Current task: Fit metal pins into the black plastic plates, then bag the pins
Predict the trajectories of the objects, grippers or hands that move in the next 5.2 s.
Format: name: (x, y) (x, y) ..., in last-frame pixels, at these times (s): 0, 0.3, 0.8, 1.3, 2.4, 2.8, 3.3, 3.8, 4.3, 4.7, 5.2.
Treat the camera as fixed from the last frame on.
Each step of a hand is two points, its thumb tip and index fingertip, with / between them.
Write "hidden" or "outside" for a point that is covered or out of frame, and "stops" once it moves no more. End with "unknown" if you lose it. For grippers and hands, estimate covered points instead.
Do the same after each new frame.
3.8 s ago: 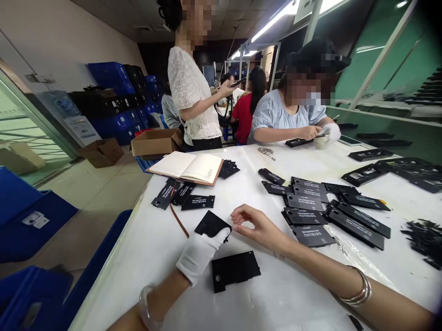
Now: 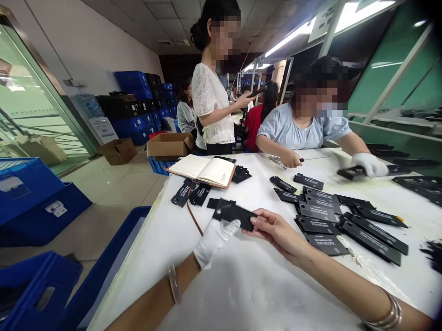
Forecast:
black plastic plate with white print: (235, 214) (229, 225) (231, 225) (228, 223) (230, 230) (228, 226) (227, 224) (226, 225) (241, 230) (242, 264) (243, 265)
left hand: (237, 216)/(234, 209) (241, 227)/(237, 232) (240, 231)/(236, 232) (240, 225)/(235, 229) (245, 230)/(241, 231) (243, 226)/(239, 227) (239, 224)/(238, 227) (237, 224)/(236, 224) (241, 231)/(242, 235) (220, 213)/(228, 219) (228, 220)/(227, 234)
right hand: (251, 221)/(250, 221) (274, 230)/(272, 233) (293, 257)/(292, 262) (275, 247)/(267, 245) (252, 231)/(254, 233) (254, 233)/(251, 230) (254, 238)/(246, 233) (255, 239)/(244, 230) (259, 232)/(257, 231) (254, 253)/(253, 258) (233, 198)/(238, 201)

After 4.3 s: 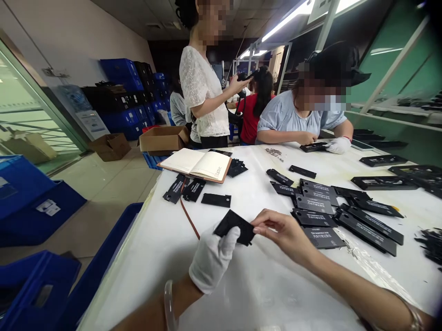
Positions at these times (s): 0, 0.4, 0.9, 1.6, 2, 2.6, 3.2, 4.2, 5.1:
black plastic plate with white print: (235, 227) (237, 261) stops
black plastic plate with white print: (216, 200) (216, 200) (219, 206) (224, 216) (224, 216) (220, 213) (221, 219) (212, 211) (211, 211)
left hand: (235, 228)/(236, 232) (213, 210)/(222, 215) (222, 216)/(222, 230) (232, 217)/(228, 214) (230, 218)/(226, 216) (227, 210)/(222, 208) (228, 220)/(225, 218) (219, 210)/(216, 208) (218, 212)/(214, 208)
right hand: (254, 229)/(252, 227) (249, 249)/(248, 254) (228, 193)/(234, 196) (284, 237)/(283, 243) (289, 248)/(288, 254) (239, 219)/(239, 219) (233, 224)/(240, 220) (238, 230)/(227, 221) (237, 232)/(226, 221)

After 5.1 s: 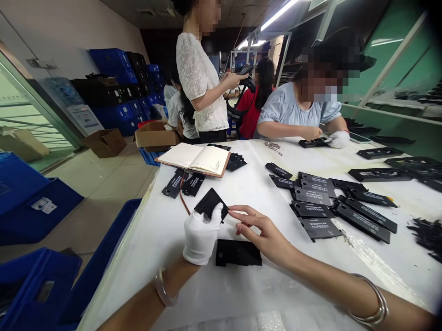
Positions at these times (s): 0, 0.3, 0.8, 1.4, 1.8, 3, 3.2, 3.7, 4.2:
black plastic plate with white print: (211, 205) (213, 207) (214, 207) (216, 206) (222, 205) (225, 206) (236, 208) (249, 218) (243, 256)
left hand: (218, 206)/(214, 202) (219, 207)/(215, 205) (219, 207)/(215, 206) (222, 206)/(219, 203) (227, 208)/(226, 205) (228, 206)/(223, 213) (235, 207)/(230, 209) (241, 214)/(238, 202) (214, 201)/(217, 197)
right hand: (238, 225)/(226, 214) (238, 225)/(226, 215) (238, 224)/(226, 215) (240, 217)/(235, 215) (240, 217)/(234, 216) (243, 216)/(235, 214) (241, 213)/(238, 217) (255, 226)/(249, 215) (252, 265)/(243, 236)

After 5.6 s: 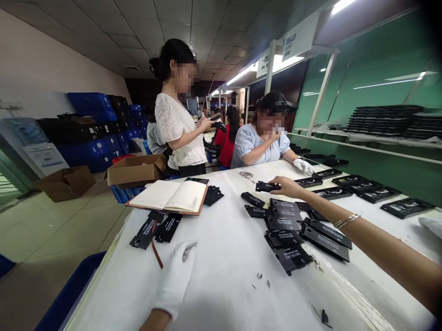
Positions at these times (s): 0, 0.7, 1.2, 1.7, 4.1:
left hand: (192, 249)/(195, 245) (193, 248)/(196, 245) (202, 246)/(200, 243) (208, 259)/(207, 244) unknown
right hand: (270, 192)/(268, 185) (272, 192)/(270, 187) (223, 263)/(220, 259) (225, 268)/(214, 260) unknown

